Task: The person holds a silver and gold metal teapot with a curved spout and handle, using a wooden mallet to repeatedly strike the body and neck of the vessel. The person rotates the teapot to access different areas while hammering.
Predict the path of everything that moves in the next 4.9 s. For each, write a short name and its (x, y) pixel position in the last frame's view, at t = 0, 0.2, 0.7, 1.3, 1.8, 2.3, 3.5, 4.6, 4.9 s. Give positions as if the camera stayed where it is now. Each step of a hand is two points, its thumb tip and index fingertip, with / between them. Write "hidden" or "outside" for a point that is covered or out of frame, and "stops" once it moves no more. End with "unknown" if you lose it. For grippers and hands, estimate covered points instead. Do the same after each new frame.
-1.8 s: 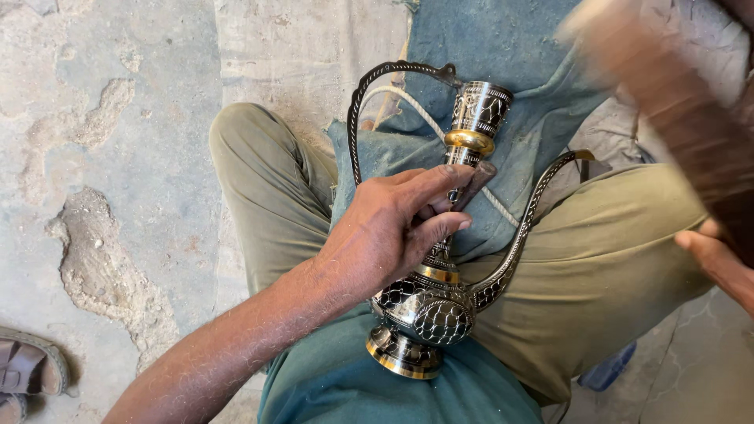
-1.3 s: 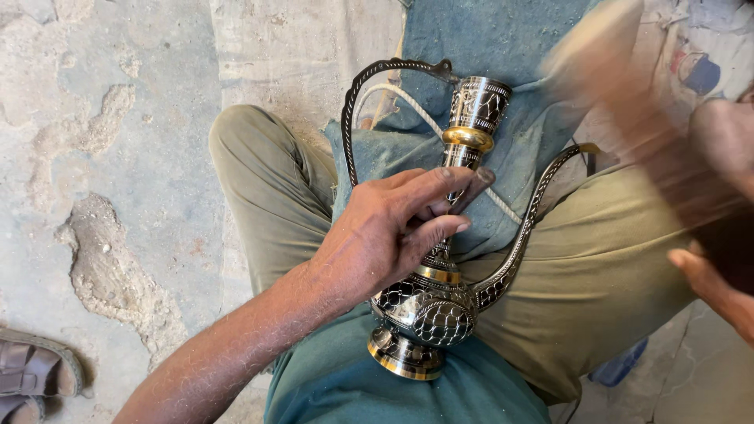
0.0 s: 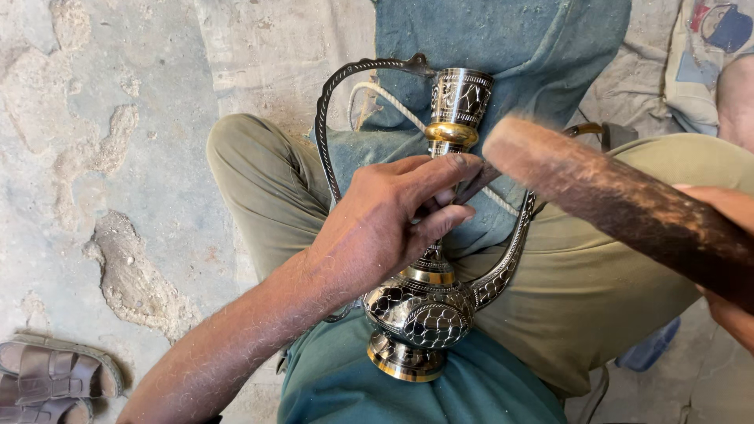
engraved silver and gold teapot: (431, 266) (430, 267) (429, 265) (422, 262) (418, 262) (414, 267) (405, 269) (469, 302) (469, 303)
wooden mallet stick: (630, 212) (640, 212) (681, 163) (661, 173) (687, 153) (717, 130) (698, 377) (687, 400) (728, 373)
small metal chisel: (474, 186) (475, 185) (477, 179) (467, 180) (461, 180) (462, 187) (253, 196) (417, 283) (420, 284)
left hand: (468, 214)/(479, 162) (466, 215)/(480, 164) (471, 211)/(485, 155) (461, 212)/(474, 155) (458, 212)/(468, 157) (458, 216)/(473, 162) (294, 210)/(287, 195) (445, 275)/(460, 260) (447, 281)/(463, 270)
right hand: (671, 253)/(666, 209) (670, 251)/(664, 210) (670, 248)/(663, 212) (679, 243)/(668, 214) (690, 238)/(683, 201) (680, 233)/(682, 188) (642, 334)/(696, 241) outside/(603, 359) (640, 407)/(617, 325)

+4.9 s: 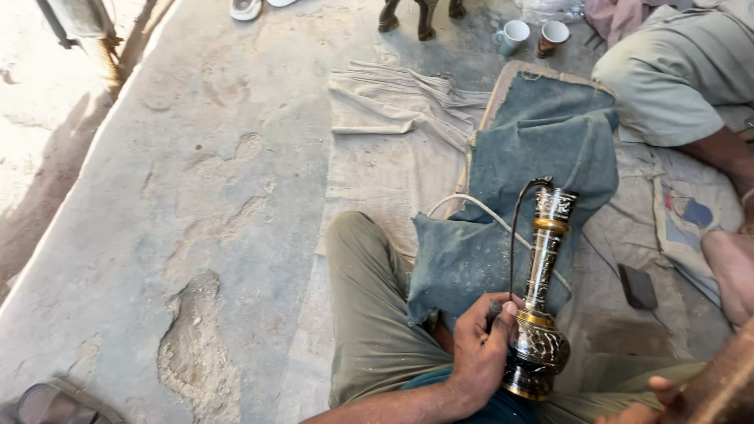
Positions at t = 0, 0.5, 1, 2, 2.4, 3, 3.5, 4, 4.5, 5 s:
engraved silver and gold teapot: (536, 309) (533, 290) (523, 281) (531, 296) (524, 304) (521, 305) (522, 301) stops
wooden mallet stick: (725, 383) (682, 394) (697, 389) (666, 378) (661, 352) (716, 384) (704, 311) (702, 280) (716, 265) outside
small metal chisel: (492, 313) (477, 295) (464, 284) (464, 274) (496, 251) (543, 266) (551, 261) (548, 257) stops
left hand: (515, 304)/(522, 304) (497, 285)/(507, 285) (482, 279)/(494, 279) (482, 287)/(491, 275) (502, 271)/(501, 265) (537, 286)/(549, 254) (543, 282)/(556, 248) (543, 277)/(552, 246) (541, 275)/(549, 245) (537, 275)/(543, 244)
right hand: outside/(640, 357) outside/(625, 366) outside/(631, 360) (646, 416)/(621, 345) (639, 397)/(618, 340) (657, 410)/(671, 361) (741, 368)/(736, 364) (706, 323)/(701, 312) (708, 321)/(702, 298) (712, 327)/(707, 300)

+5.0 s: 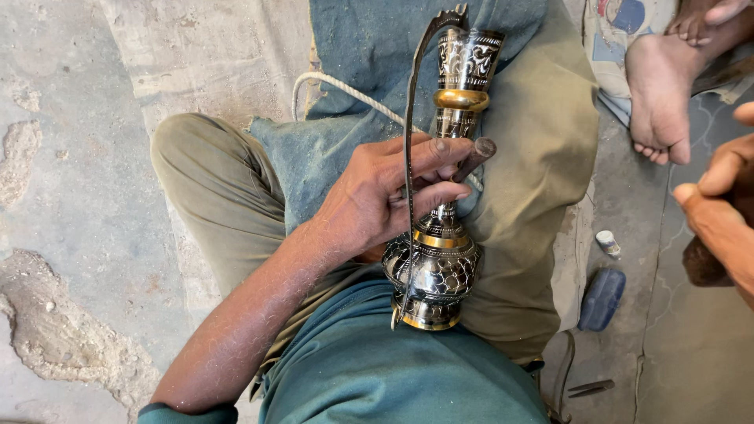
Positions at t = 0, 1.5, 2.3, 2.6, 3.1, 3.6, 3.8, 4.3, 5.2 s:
engraved silver and gold teapot: (442, 228) (441, 230) (446, 228) (446, 228) (439, 228) (410, 169) stops
wooden mallet stick: (716, 253) (613, 127) (725, 232) (729, 232) (599, 144) (616, 151) (532, 250) stops
small metal chisel: (469, 165) (455, 160) (457, 158) (455, 157) (440, 159) (356, 146) (330, 164) (312, 188) (343, 185)
left hand: (462, 196)/(469, 147) (457, 195)/(456, 139) (460, 193)/(455, 138) (457, 192)/(451, 138) (454, 190)/(442, 139) (386, 164)/(362, 125) (336, 178)/(317, 138) (318, 205)/(308, 153) (349, 212)/(345, 163)
right hand: (669, 203)/(670, 166) (654, 195)/(666, 143) (633, 172)/(650, 109) (632, 169)/(649, 106) (626, 171)/(645, 104) (583, 237)/(632, 164) (537, 267)/(569, 236) (369, 337)/(393, 289) (430, 290)/(434, 257)

